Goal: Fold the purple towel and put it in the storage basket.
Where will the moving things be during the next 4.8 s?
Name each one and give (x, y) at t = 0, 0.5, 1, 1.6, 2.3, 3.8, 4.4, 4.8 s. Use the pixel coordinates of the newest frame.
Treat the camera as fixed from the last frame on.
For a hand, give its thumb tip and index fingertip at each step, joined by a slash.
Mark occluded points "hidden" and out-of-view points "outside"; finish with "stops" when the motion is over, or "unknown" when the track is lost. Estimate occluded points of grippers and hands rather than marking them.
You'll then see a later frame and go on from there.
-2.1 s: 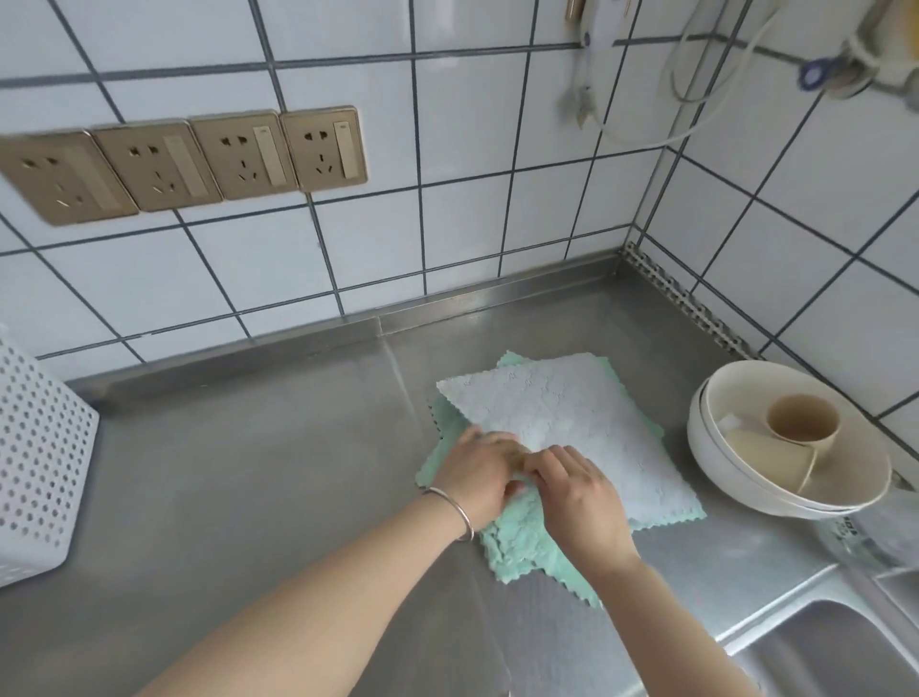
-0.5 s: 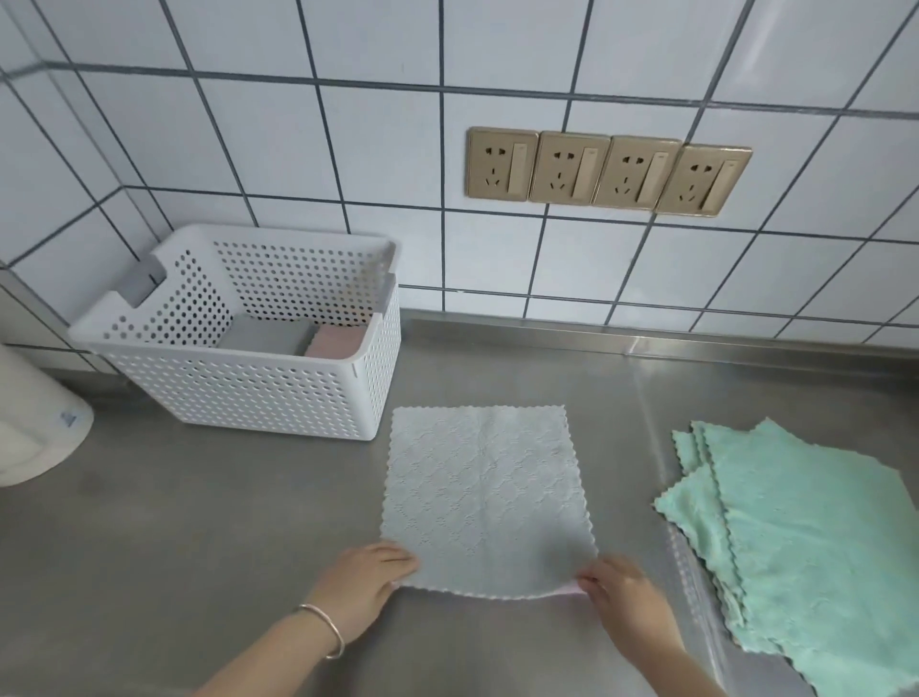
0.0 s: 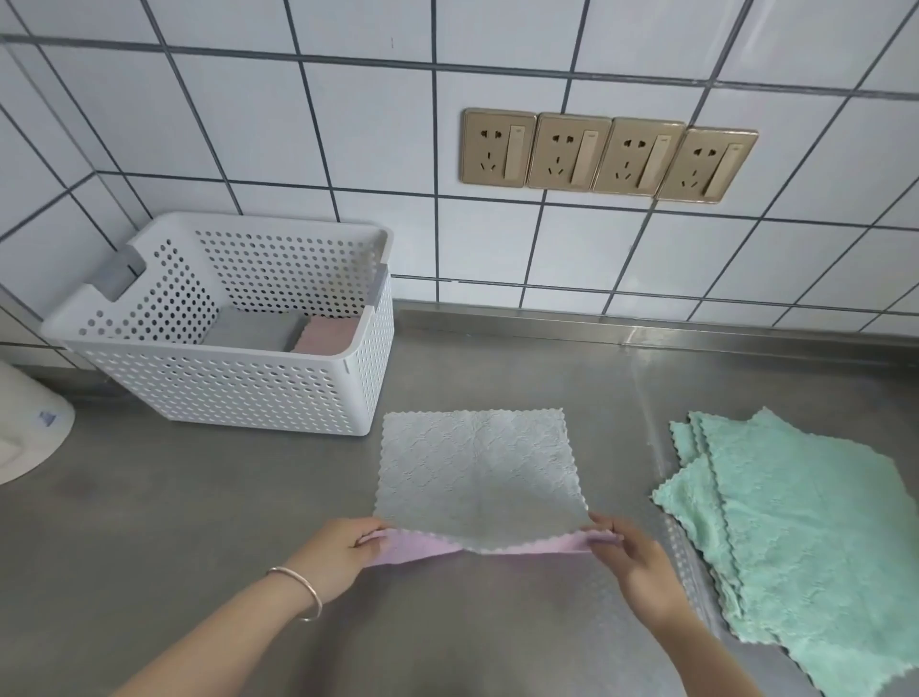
purple and gray towel: (481, 489) (493, 577) (490, 546) (492, 547) (489, 539) (459, 526) (429, 532) (428, 534)
left hand: (387, 537)/(385, 555) (395, 559)/(367, 553) (403, 492)/(402, 504) (406, 480)/(411, 483) (392, 493)/(380, 467) (455, 461)/(447, 490) (395, 494)/(396, 514) (392, 496)/(387, 505)
right hand: (586, 545)/(581, 540) (592, 570)/(592, 578) (583, 513)/(585, 521) (579, 503)/(582, 513) (590, 519)/(608, 515) (484, 567)/(492, 493) (479, 586)/(464, 507) (476, 580)/(461, 501)

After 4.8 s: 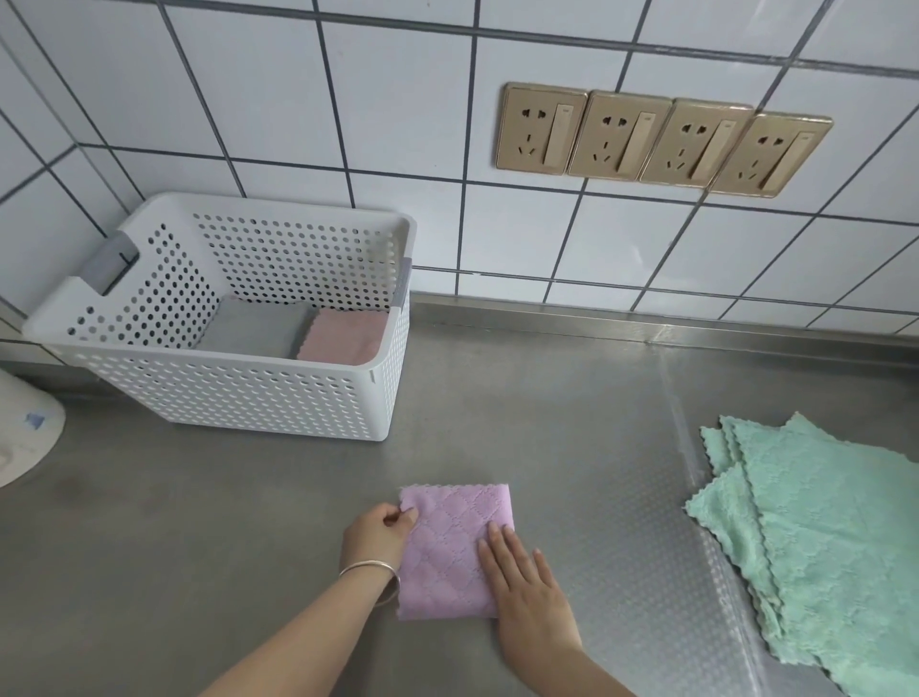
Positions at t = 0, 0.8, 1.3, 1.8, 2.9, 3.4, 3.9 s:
purple and gray towel: (452, 550) (462, 554) (465, 558) (461, 584) (214, 281) (227, 305) (245, 313)
left hand: (412, 509)/(406, 517) (465, 587)/(462, 517) (442, 561)/(435, 531) (438, 551)/(425, 565) (193, 278)/(198, 282) (218, 284)/(214, 293) (254, 348)/(238, 301)
right hand: (505, 601)/(488, 517) (482, 582)/(488, 539) (489, 544)/(491, 498) (492, 558)/(488, 567) (290, 303)/(295, 306) (278, 326)/(284, 320) (268, 361)/(279, 309)

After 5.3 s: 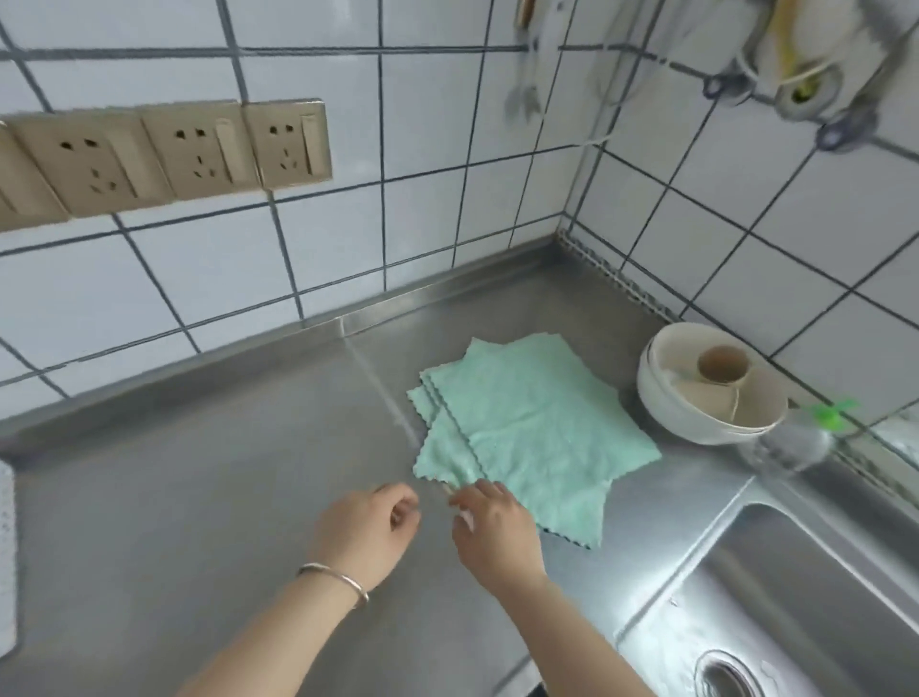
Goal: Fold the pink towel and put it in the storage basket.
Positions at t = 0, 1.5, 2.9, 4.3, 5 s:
pink and green towel: (538, 424) (422, 407) (270, 547) (300, 597) (303, 597)
left hand: (418, 500)/(417, 494) (304, 350)/(299, 341) outside (114, 624)/(112, 616) (114, 621)/(112, 636)
right hand: (455, 536)/(445, 519) (535, 340)/(550, 350) (373, 565)/(389, 574) (338, 504)/(335, 507) (340, 485)/(357, 476)

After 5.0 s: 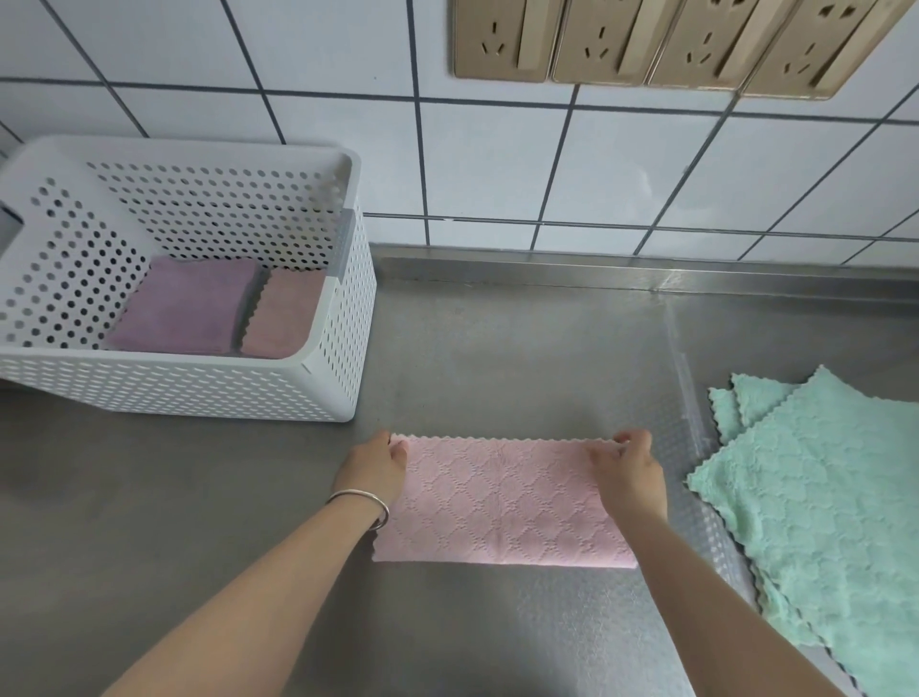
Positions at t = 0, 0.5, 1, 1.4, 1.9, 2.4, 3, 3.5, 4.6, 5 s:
pink and green towel: (503, 500) (504, 500) (513, 504) (519, 500) (464, 497) (444, 490) stops
left hand: (397, 439)/(388, 446) (476, 531)/(460, 467) (509, 529)/(511, 457) (524, 512)/(516, 454) (510, 428)/(510, 459) (413, 441)/(425, 437) (396, 479)/(401, 453) (394, 474)/(387, 447) (437, 513)/(424, 457) (396, 505)/(375, 499)
right hand: (600, 443)/(616, 442) (549, 507)/(562, 467) (615, 498)/(636, 459) (601, 494)/(604, 496) (482, 477)/(486, 448) (470, 581)/(468, 471) (496, 538)/(476, 481) (468, 560)/(463, 502) (466, 508)/(472, 440) (503, 517)/(502, 500)

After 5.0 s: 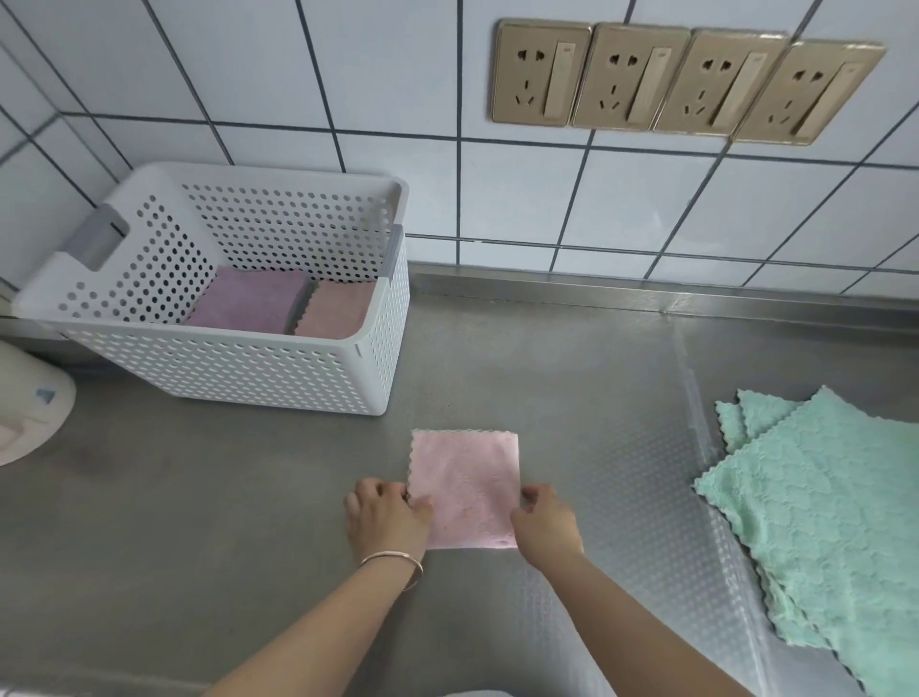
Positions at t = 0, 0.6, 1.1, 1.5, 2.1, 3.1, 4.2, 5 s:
pink and green towel: (465, 489) (472, 471) (277, 209) (329, 269) (362, 321) (372, 349) hidden hidden
pink and green towel: (833, 517) (833, 517) (833, 517) (833, 517) (833, 517) (833, 517) (833, 517) (878, 519)
left hand: (422, 494)/(402, 490) (419, 457)/(425, 499) (170, 158)/(177, 198) (258, 245)/(261, 265) (308, 296)/(300, 313) (327, 353)/(364, 299) (679, 496)/(670, 493) (867, 604)/(883, 550)
right hand: (522, 510)/(521, 497) (500, 490)/(494, 470) (323, 185)/(322, 224) (361, 253)/(382, 236) (390, 293)/(404, 286) (371, 323)/(386, 313) (685, 498)/(678, 498) (886, 643)/(899, 637)

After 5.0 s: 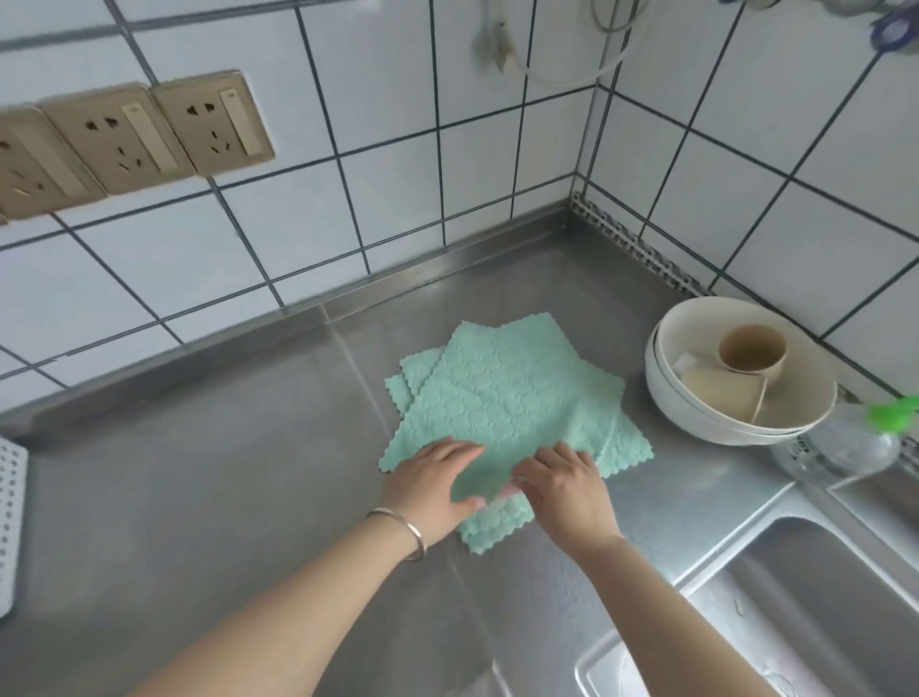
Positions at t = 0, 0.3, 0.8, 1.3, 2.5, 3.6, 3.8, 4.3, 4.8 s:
pink and green towel: (510, 405) (496, 400) (233, 456) (47, 553) (202, 527) (215, 508) (212, 507) (213, 512) (220, 515)
left hand: (483, 489)/(486, 437) (455, 409)/(451, 416) (58, 424)/(82, 411) outside (97, 543)/(123, 546) (119, 516)/(108, 520) (125, 558)/(117, 520) (161, 580)/(136, 533) (242, 559)/(228, 516)
right hand: (526, 503)/(522, 495) (505, 372)/(494, 372) (307, 311)/(314, 326) (253, 503)/(224, 519) (307, 456)/(312, 469) (302, 430)/(315, 405) (321, 442)/(346, 411) (344, 501)/(335, 441) (258, 525)/(289, 498)

